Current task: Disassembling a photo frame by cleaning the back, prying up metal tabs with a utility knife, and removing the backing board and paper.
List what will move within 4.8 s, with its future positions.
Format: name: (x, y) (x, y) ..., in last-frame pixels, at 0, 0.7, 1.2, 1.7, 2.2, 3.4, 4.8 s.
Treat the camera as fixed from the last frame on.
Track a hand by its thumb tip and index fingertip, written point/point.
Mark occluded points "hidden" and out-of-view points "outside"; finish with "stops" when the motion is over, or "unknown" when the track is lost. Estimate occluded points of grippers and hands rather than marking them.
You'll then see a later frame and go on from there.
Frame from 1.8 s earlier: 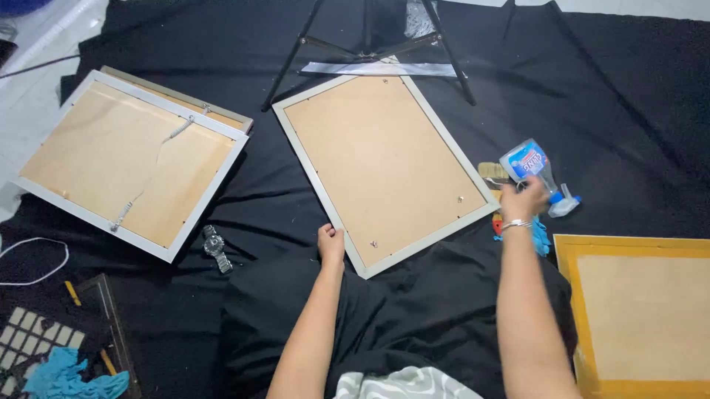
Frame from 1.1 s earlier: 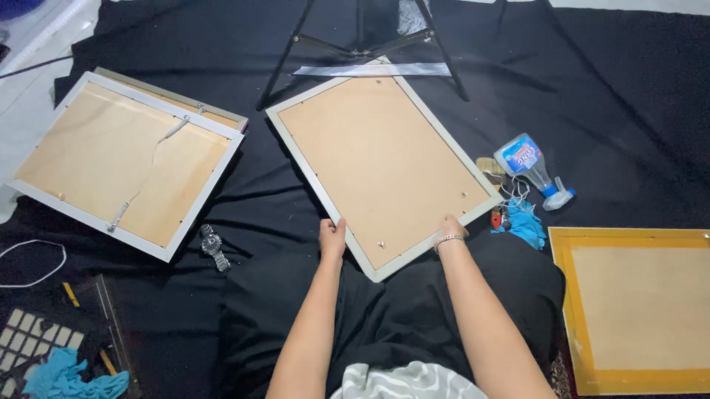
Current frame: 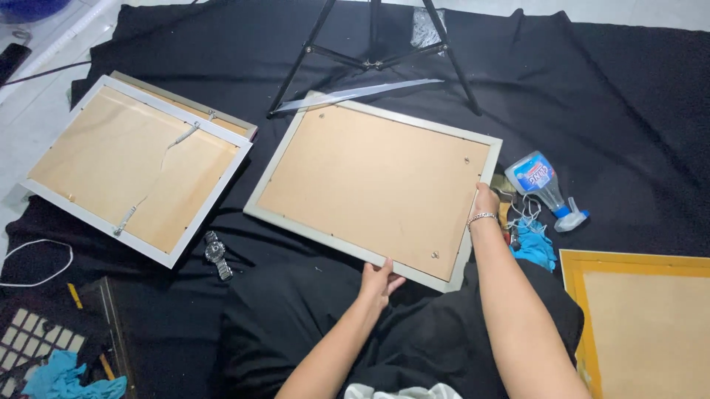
pale grey photo frame with brown backing board: (375, 190) (374, 171) (396, 162) stops
wooden paintbrush with red-tipped handle: (504, 206) (504, 206) (504, 206) (504, 206) (510, 181) (519, 157) (517, 158)
left hand: (390, 256)/(383, 259) (397, 254)/(392, 257) (407, 243)/(405, 246) (413, 251)/(407, 245) (425, 280)/(428, 274) (402, 258)/(399, 241) (449, 280)/(446, 283)
right hand: (475, 179)/(477, 184) (455, 195)/(474, 190) (442, 212)/(447, 203) (468, 189)/(476, 183) (494, 199)/(493, 194) (510, 167)/(522, 166) (504, 173)/(509, 172)

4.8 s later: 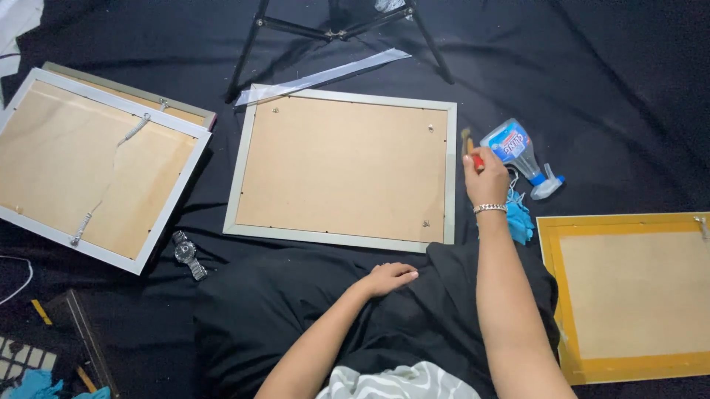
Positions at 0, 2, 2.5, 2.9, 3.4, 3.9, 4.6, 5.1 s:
wooden paintbrush with red-tipped handle: (472, 150) (456, 189) (456, 189) (456, 189) (452, 177) (452, 169) (447, 183) (460, 170)
left hand: (417, 273)/(416, 274) (376, 367)/(356, 320) outside/(379, 380) outside (380, 228)/(373, 215) (357, 230)/(354, 219) (363, 235)/(359, 225) (364, 236)/(360, 227)
right hand: (466, 159)/(471, 157) outside unknown

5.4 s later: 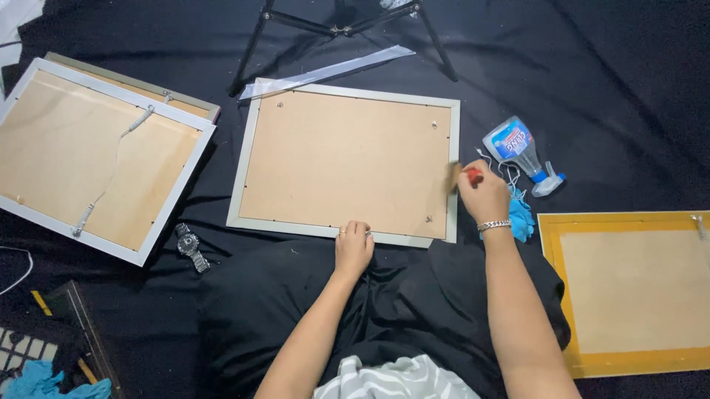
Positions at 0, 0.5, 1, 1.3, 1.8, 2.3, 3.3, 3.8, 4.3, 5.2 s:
wooden paintbrush with red-tipped handle: (463, 176) (463, 188) (440, 203) (441, 195) (437, 217) (401, 221) (285, 226) (272, 213) (394, 221) (474, 197)
left hand: (372, 238)/(368, 231) (373, 237)/(369, 233) (377, 238)/(373, 235) (387, 245)/(383, 243) (421, 276)/(427, 270) (356, 241)/(354, 231) (239, 208)/(243, 205) (227, 211)/(228, 211) (232, 209)/(234, 208) (236, 211)/(237, 209)
right hand: (465, 180)/(468, 178) (464, 183)/(468, 187) (439, 197)/(445, 202) (439, 195)/(443, 194) (433, 214)/(439, 218) (395, 216)/(401, 215) (284, 229)/(286, 225) (277, 216)/(276, 209) (398, 221)/(397, 217) (478, 191)/(483, 197)

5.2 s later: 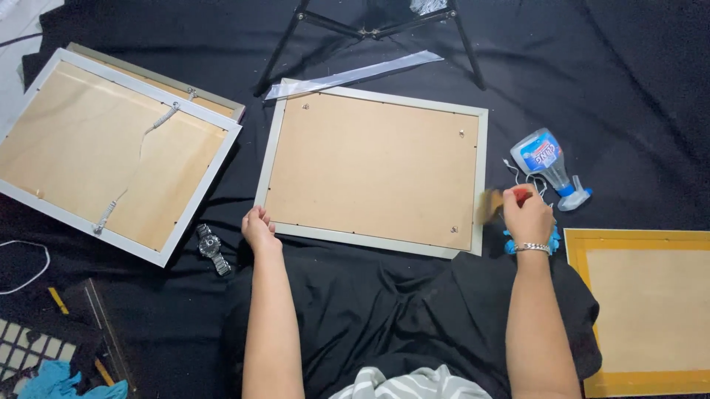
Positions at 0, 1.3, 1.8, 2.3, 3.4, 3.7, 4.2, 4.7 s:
pale grey photo frame with brown backing board: (375, 167) (371, 169) (376, 167) (381, 168) (388, 172) stops
wooden paintbrush with red-tipped handle: (500, 199) (464, 119) (447, 121) (388, 116) (375, 95) (367, 119) (324, 106) (310, 108)
left hand: (256, 206)/(257, 204) (264, 196)/(267, 194) (261, 199)/(255, 198) (270, 201)/(265, 206) (278, 202)/(269, 206) stops
right hand: (506, 194)/(510, 200) (477, 117)/(480, 116) (456, 121)/(461, 119) (394, 115)/(399, 116) (386, 90)/(388, 97) (358, 116)/(370, 121) (327, 110)/(334, 110) (313, 105)/(315, 106)

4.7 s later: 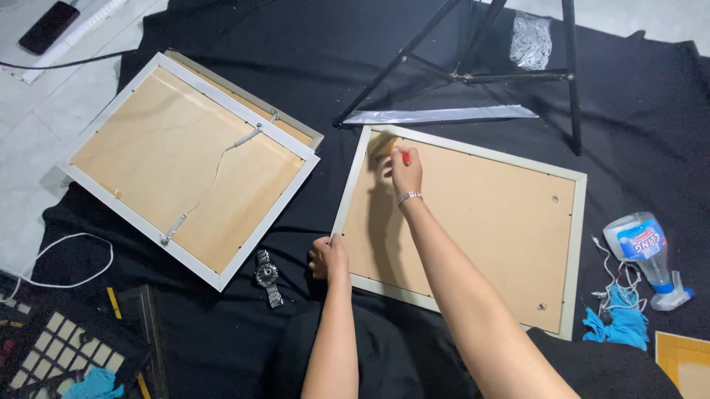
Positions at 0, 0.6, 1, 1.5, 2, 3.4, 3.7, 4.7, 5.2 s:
wooden paintbrush with red-tipped handle: (390, 150) (383, 190) (372, 219) (363, 251) (360, 243) (367, 262) (379, 268) (477, 304) (539, 315)
left hand: (335, 235)/(330, 239) (319, 231)/(321, 240) (314, 231)/(323, 238) (312, 228)/(327, 233) (315, 227)/(327, 231) (324, 228)/(331, 232) (323, 227)/(330, 232) (337, 237)/(330, 234) (345, 246)/(328, 236)
right hand: (395, 148)/(396, 148) (396, 190)/(388, 192) (382, 225)/(375, 223) (374, 243)/(366, 245) (369, 242)/(368, 243) (373, 271)/(379, 256) (390, 273)/(391, 265) (486, 308)/(485, 298) (538, 311)/(540, 307)

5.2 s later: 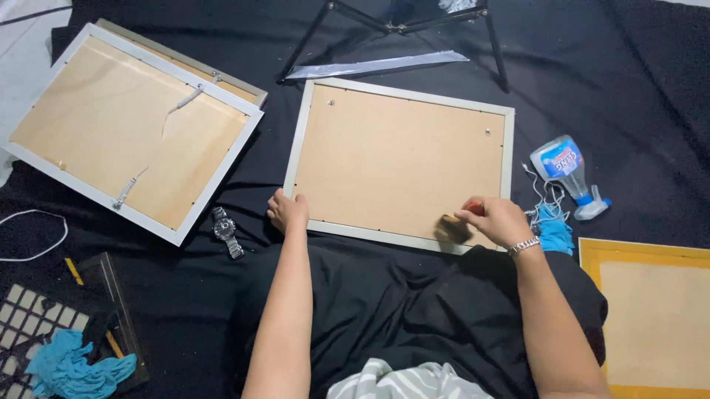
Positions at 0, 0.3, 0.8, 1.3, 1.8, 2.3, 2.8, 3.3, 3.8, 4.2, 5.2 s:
pale grey photo frame with brown backing board: (401, 165) (398, 167) (394, 167) (396, 165) (396, 165) (393, 167) (393, 167) (393, 167) (386, 171) (391, 173) (396, 175)
wooden paintbrush with red-tipped handle: (460, 221) (475, 231) (503, 222) (509, 218) (514, 198) (510, 197) (514, 158) (514, 174) (527, 151) (500, 152) (471, 126)
left hand: (298, 196)/(282, 190) (306, 198)/(290, 186) (407, 238)/(402, 221) (485, 256)/(487, 256) (492, 254)/(479, 262) (396, 233)/(394, 229) (376, 225)/(377, 225) (361, 217)/(362, 212) (308, 206)/(302, 199) (302, 200)/(292, 195) (305, 194)/(294, 192)
right hand: (458, 217)/(461, 215) (473, 229)/(475, 226) (499, 216)/(503, 214) (516, 207)/(519, 209) (517, 193)/(518, 199) (513, 184)/(518, 194) (513, 166)/(519, 166) (520, 166)/(524, 170) (518, 165)/(529, 156) (504, 162)/(513, 150) (471, 138)/(477, 130)

